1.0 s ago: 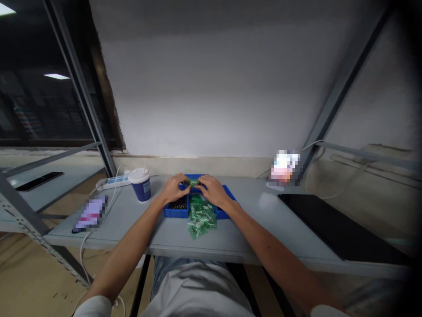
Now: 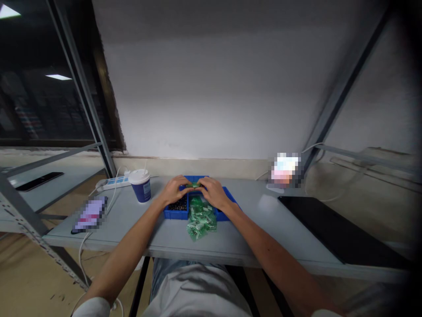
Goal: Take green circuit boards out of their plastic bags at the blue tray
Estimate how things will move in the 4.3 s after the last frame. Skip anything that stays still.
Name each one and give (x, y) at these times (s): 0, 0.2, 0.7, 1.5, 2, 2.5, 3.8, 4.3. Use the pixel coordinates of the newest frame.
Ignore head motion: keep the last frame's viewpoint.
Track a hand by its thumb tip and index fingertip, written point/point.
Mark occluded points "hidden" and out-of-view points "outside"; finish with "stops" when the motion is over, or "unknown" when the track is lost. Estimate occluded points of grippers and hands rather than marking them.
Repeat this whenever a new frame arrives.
green circuit board in clear bag: (195, 185) (195, 186) (192, 185) (193, 183) (193, 178) (193, 180) (194, 180) (194, 176)
left hand: (194, 189)/(193, 188) (195, 191)/(195, 187) (193, 187)/(194, 186) (192, 185)/(188, 178) (186, 179)/(189, 179) (188, 182)/(190, 180) (190, 182)/(190, 179) (185, 178)/(191, 178)
right hand: (197, 187)/(197, 189) (199, 187)/(199, 190) (194, 188)/(192, 186) (197, 185)/(198, 188) (197, 185)/(194, 176) (198, 184)/(194, 181) (198, 182)/(200, 181) (203, 181)/(195, 177)

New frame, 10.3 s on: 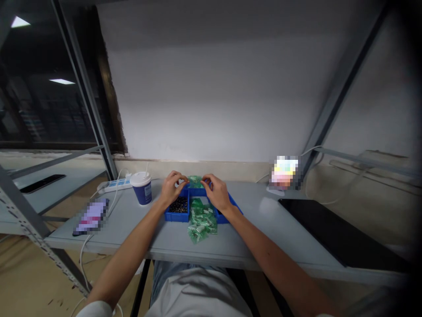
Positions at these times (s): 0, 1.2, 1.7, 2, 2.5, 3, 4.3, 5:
green circuit board in clear bag: hidden hidden hidden hidden hidden (198, 227) (190, 184) (193, 186)
left hand: (188, 181)/(188, 182) (187, 181)/(190, 180) (188, 181)/(190, 181) (189, 181)/(189, 177) (187, 181)/(189, 177) (188, 182)/(189, 180) (188, 185)/(192, 175) (194, 190)/(194, 186)
right hand: (202, 181)/(201, 180) (202, 182)/(201, 183) (203, 182)/(199, 182) (202, 181)/(202, 178) (195, 177)/(195, 177) (202, 239)/(196, 225) (195, 180)/(197, 180) (197, 188)/(194, 187)

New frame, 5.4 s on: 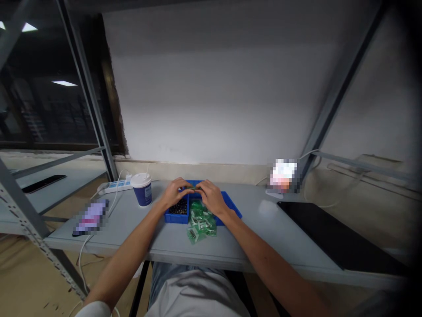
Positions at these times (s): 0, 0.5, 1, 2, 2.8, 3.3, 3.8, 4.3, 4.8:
green circuit board in clear bag: (193, 188) (193, 188) (194, 186) (192, 185) (194, 182) (193, 183) (192, 182) (195, 184) (201, 185)
left hand: (193, 191)/(194, 188) (193, 190)/(193, 186) (191, 187)/(190, 187) (187, 182)/(189, 181) (186, 182)/(188, 180) (188, 183)/(189, 182) (184, 180)/(190, 179) (188, 183)/(189, 187) (186, 181)/(187, 186)
right hand: (197, 189)/(195, 191) (197, 189)/(195, 188) (195, 190)/(194, 184) (200, 186)/(196, 183) (202, 184)/(199, 182) (201, 184)/(198, 184) (200, 186)/(196, 182) (203, 183)/(204, 178) (209, 179)/(207, 179)

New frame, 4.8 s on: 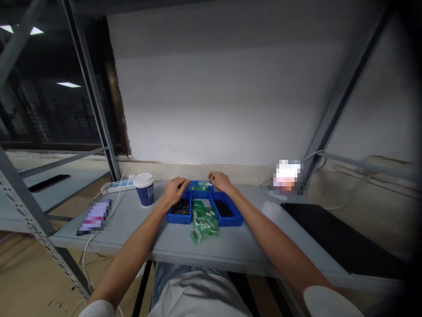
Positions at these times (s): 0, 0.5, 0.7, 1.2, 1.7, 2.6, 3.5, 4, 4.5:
green circuit board in clear bag: hidden hidden (202, 216) (201, 205) (198, 188) (197, 187) stops
left hand: (189, 182)/(190, 186) (193, 187)/(193, 191) (193, 187)/(193, 192) (192, 187)/(195, 187) (194, 191)/(197, 189) (193, 188)/(192, 188) (192, 185)/(191, 183) stops
right hand: (212, 180)/(209, 179) (202, 209)/(203, 208) (199, 225)/(205, 218) (198, 204)/(202, 204) (200, 184)/(200, 188) (200, 188)/(199, 188) (201, 188)/(200, 188) (206, 184)/(200, 181) (203, 184)/(200, 184)

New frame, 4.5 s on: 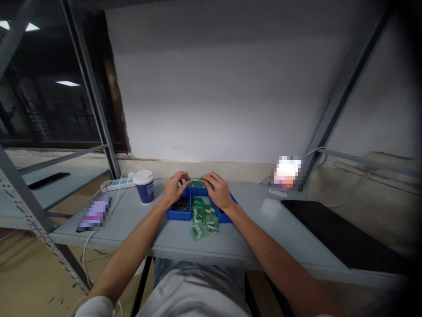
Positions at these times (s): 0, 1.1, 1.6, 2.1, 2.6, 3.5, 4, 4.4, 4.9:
green circuit board in clear bag: (196, 180) (197, 181) (203, 168) (198, 185) (198, 185) hidden hidden hidden hidden
green circuit board in clear bag: hidden hidden hidden hidden (198, 215) (195, 184) (195, 181) stops
right hand: (203, 181)/(200, 181) (204, 180)/(201, 180) (207, 169)/(206, 170) (197, 193)/(197, 194) (197, 217)/(198, 210) (198, 187)/(198, 185) (199, 181)/(202, 179) (203, 185)/(197, 180) (199, 183)/(198, 184)

